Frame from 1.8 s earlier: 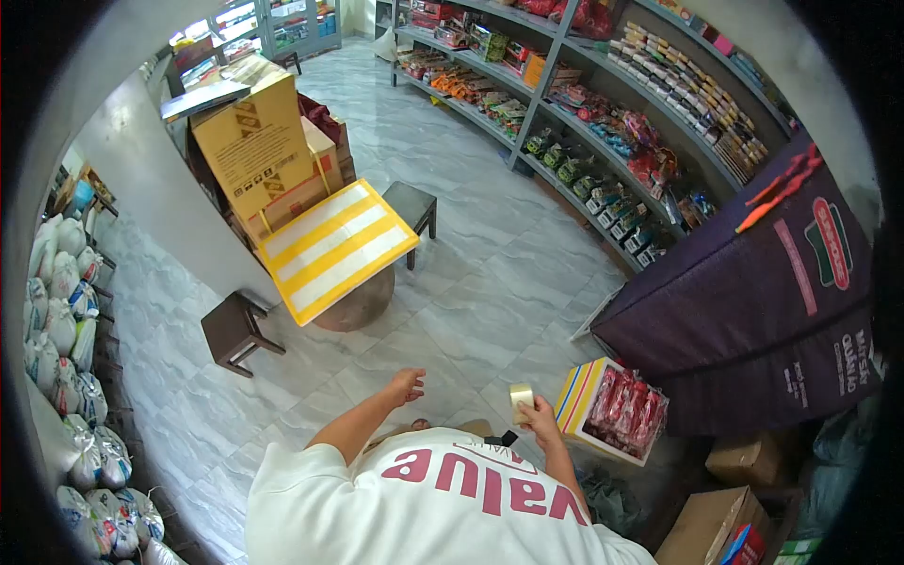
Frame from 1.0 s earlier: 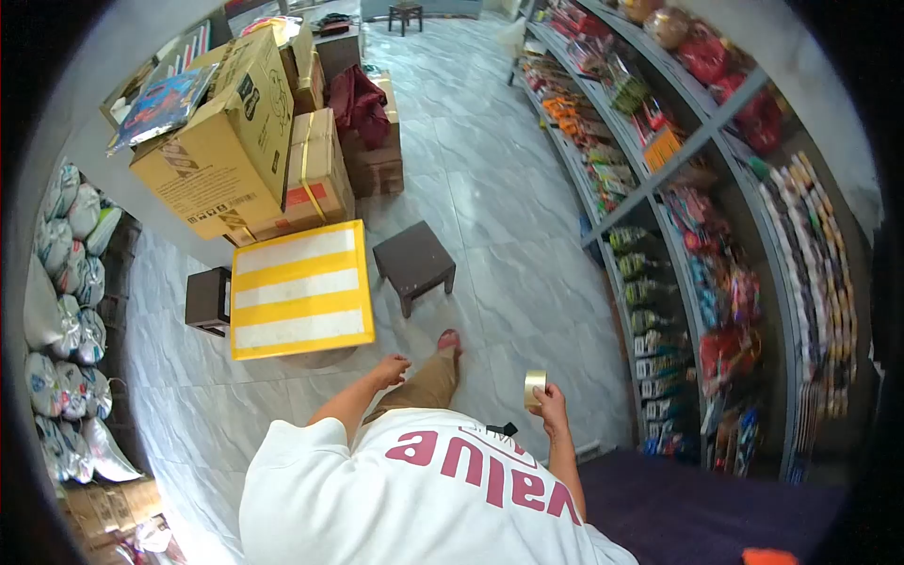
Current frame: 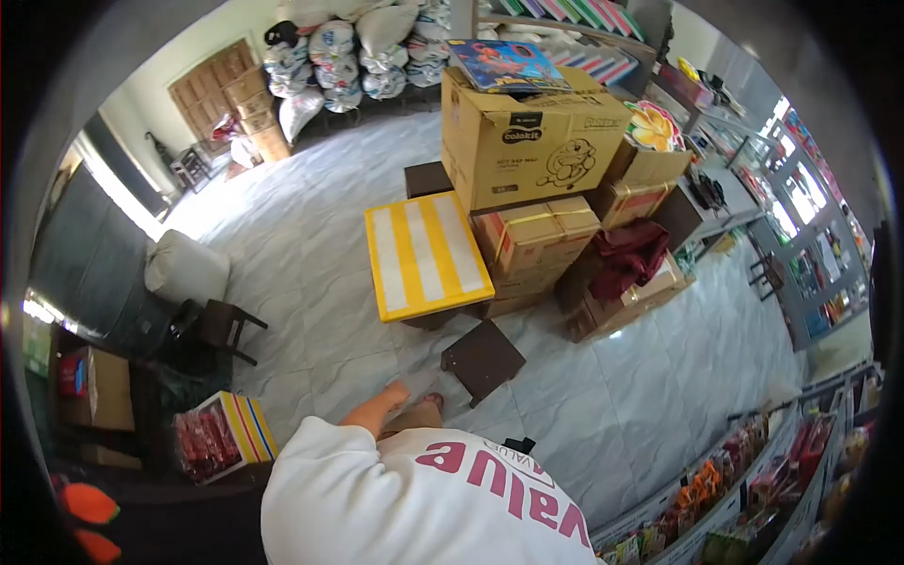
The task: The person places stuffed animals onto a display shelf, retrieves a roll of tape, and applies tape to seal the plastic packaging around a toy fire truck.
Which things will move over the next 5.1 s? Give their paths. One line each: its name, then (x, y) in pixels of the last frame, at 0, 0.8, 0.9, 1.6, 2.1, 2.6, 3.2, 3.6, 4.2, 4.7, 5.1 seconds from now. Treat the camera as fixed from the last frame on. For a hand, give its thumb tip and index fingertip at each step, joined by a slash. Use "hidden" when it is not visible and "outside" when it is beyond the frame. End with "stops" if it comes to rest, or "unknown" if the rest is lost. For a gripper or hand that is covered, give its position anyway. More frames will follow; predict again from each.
roll of clear packing tape: (513, 481) (571, 474) (574, 481) (653, 432) (698, 395) (750, 373) (767, 300) (767, 235) (747, 200) (747, 195) (734, 192)
left hand: (407, 396)/(405, 399) (421, 418)/(416, 417) (420, 413)/(413, 413) (517, 395)/(513, 398) (607, 344)/(600, 346) (749, 362)/(739, 376) (766, 299)/(760, 307) (768, 237)/(763, 238) (750, 204)/(746, 202) (749, 198)/(747, 193) (736, 191)/(732, 190)
right hand: (543, 470)/(541, 467) (567, 477)/(567, 473) (568, 483)/(568, 478) (581, 496)/(579, 493) (694, 396)/(692, 401) (755, 376)/(747, 380) (769, 329)/(765, 331) (769, 335)/(766, 340) (779, 324)/(778, 327) (778, 294)/(777, 298) (781, 285)/(781, 289)

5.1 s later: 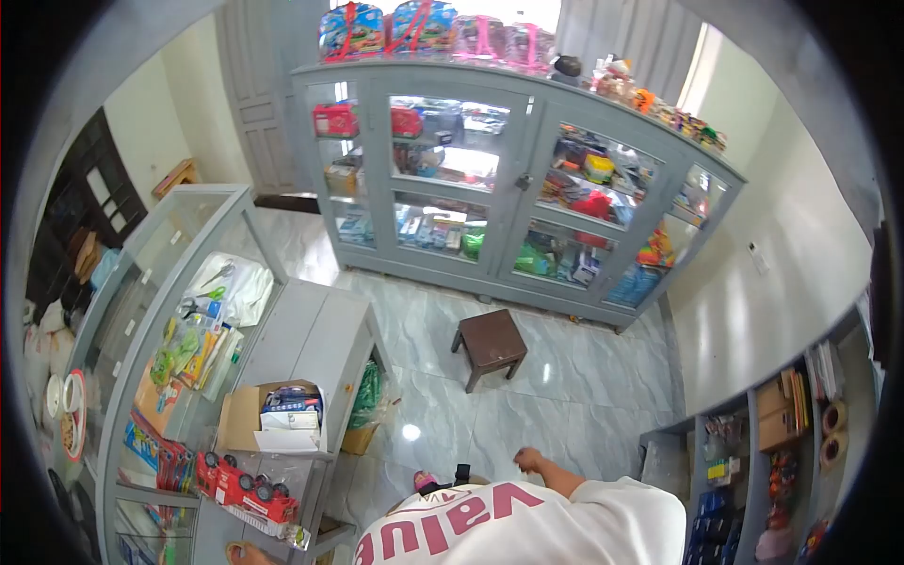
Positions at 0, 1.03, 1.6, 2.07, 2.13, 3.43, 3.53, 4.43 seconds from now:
roll of clear packing tape: (240, 552) (247, 559) (247, 559) (247, 559) (247, 559) outside outside (323, 557)
left hand: (241, 545)/(235, 551) outside outside outside outside outside outside (306, 560)/outside
right hand: (512, 461)/(517, 468) (446, 361)/(452, 358) (394, 445)/(397, 440) (328, 561)/(331, 556) outside outside outside (226, 275)/(224, 271)

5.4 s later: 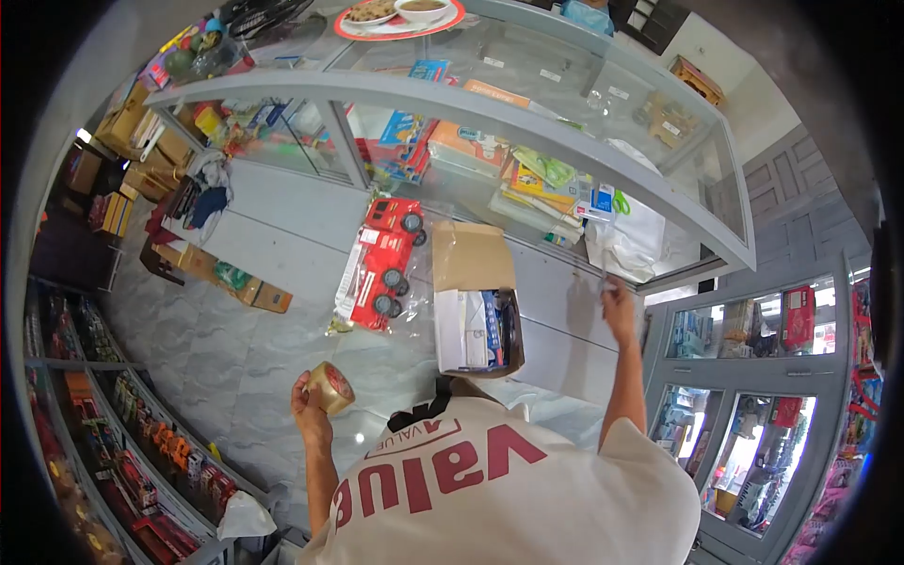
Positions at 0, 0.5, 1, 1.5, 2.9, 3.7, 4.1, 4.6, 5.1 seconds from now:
roll of clear packing tape: (331, 388) (329, 389) (311, 418) (293, 389) (285, 273) (273, 252) (266, 255) (265, 266) (268, 273)
metal scissors: (605, 277) (567, 323) (558, 316) hidden hidden hidden hidden hidden hidden
small open cardboard box with white flap: (476, 318) (476, 318) (494, 325) (503, 346) (495, 330) stops
left hand: (315, 386)/(309, 374) (305, 388)/(304, 376) (294, 419)/(290, 406) (276, 395)/(269, 371) (258, 293)/(266, 244) (239, 275)/(243, 233) (221, 278)/(222, 226) (218, 263)/(236, 223) (219, 259)/(238, 230)
right hand: (602, 294)/(606, 280) (564, 336)/(576, 326) (543, 335)/(547, 332) (543, 342)/(557, 331) (255, 280)/(253, 258) (236, 270)/(235, 259) (218, 264)/(234, 263) (224, 277)/(230, 277) (240, 280)/(242, 281)

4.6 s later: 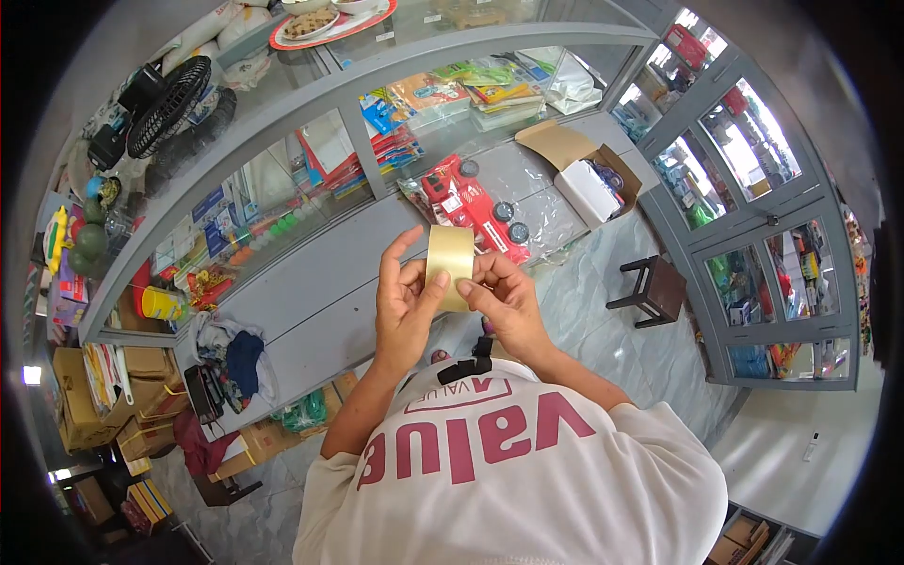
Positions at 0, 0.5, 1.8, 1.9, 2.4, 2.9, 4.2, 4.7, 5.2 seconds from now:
roll of clear packing tape: (449, 267) (455, 273) (445, 277) (444, 275) (437, 265) (438, 267) (453, 289) (427, 292) (435, 283)
left hand: (445, 279)/(417, 229) (437, 277)/(426, 233) (433, 276)/(426, 243) (434, 277)/(427, 245) (438, 284)/(418, 250) (435, 285)/(413, 254) (464, 302)/(455, 292) (451, 310)/(444, 295) (448, 303)/(437, 289)

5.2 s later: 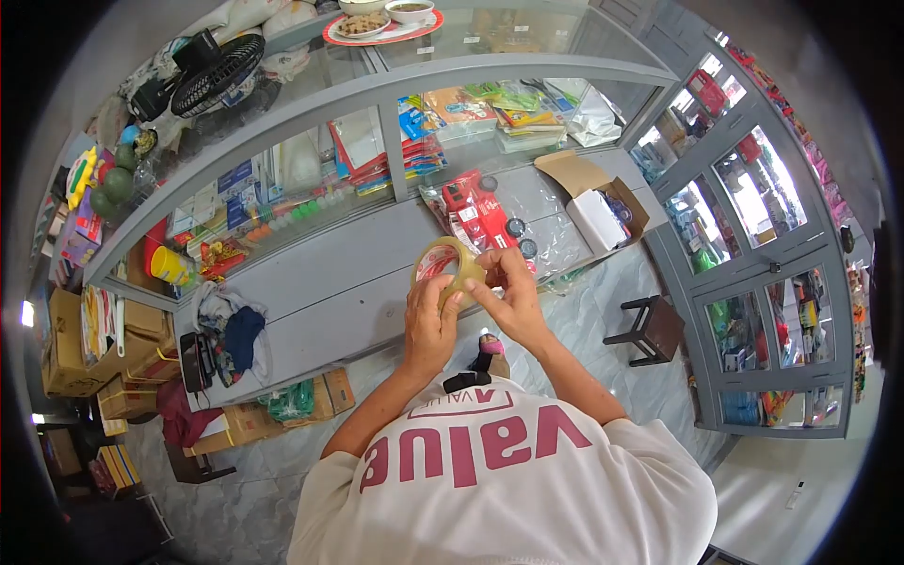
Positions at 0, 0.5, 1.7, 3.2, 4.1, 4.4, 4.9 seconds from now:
roll of clear packing tape: (446, 274) (448, 278) (450, 261) (448, 313) (453, 288) (445, 265) (402, 287)
left hand: (456, 295)/(447, 281) (466, 305)/(459, 288) (469, 288)/(467, 271) (462, 267)/(472, 280) (445, 246)/(471, 256) (423, 260)/(446, 254) (391, 292)/(399, 284)
right hand: (474, 278)/(488, 268) (485, 289)/(492, 277) (489, 276)/(494, 270) (479, 282)/(480, 268) (510, 241)/(512, 240) (543, 204)/(541, 204) (544, 199)/(541, 199)

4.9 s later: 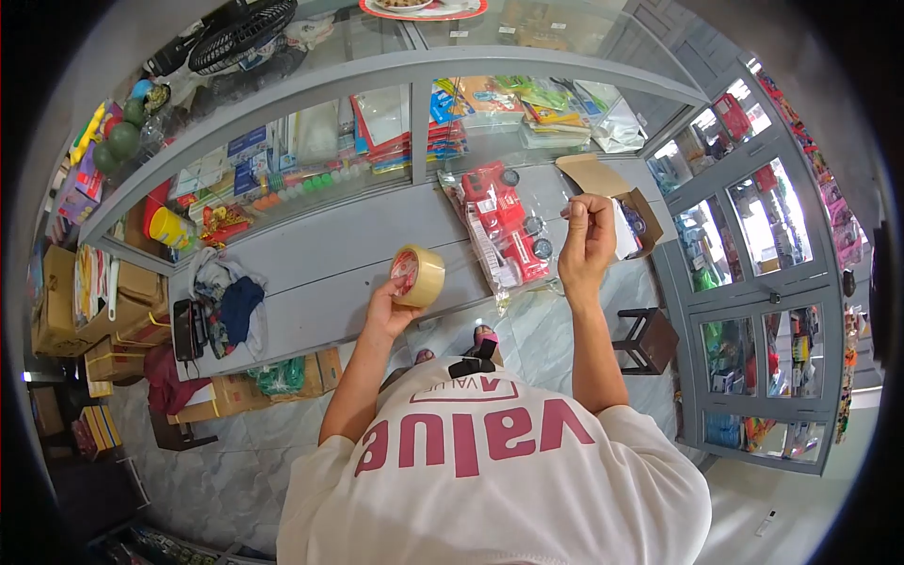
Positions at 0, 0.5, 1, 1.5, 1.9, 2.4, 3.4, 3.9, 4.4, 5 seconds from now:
roll of clear packing tape: (417, 275) (380, 254) (403, 264) (460, 248) (507, 236) (502, 239) (481, 210) (471, 221) (442, 211) (395, 220)
metal scissors: hidden hidden hidden hidden hidden (643, 210) (645, 208) (659, 242) (511, 215) (422, 224)
left hand: (400, 277)/(408, 269) (363, 252)/(357, 243) (387, 256)/(387, 256) (425, 213)/(423, 202) (453, 212)/(453, 204) (442, 188)/(437, 187) (424, 190)/(420, 184) (415, 173)/(412, 166) (412, 160)/(407, 155) (392, 151)/(388, 149)
right hand: (578, 205)/(574, 205) (496, 255)/(498, 252) (453, 195)/(454, 191) (476, 192)/(475, 168) (651, 196)/(650, 188) (643, 222)/(650, 208) (647, 221)/(648, 221) (660, 235)/(657, 237) (526, 248)/(521, 208) (434, 247)/(434, 216)

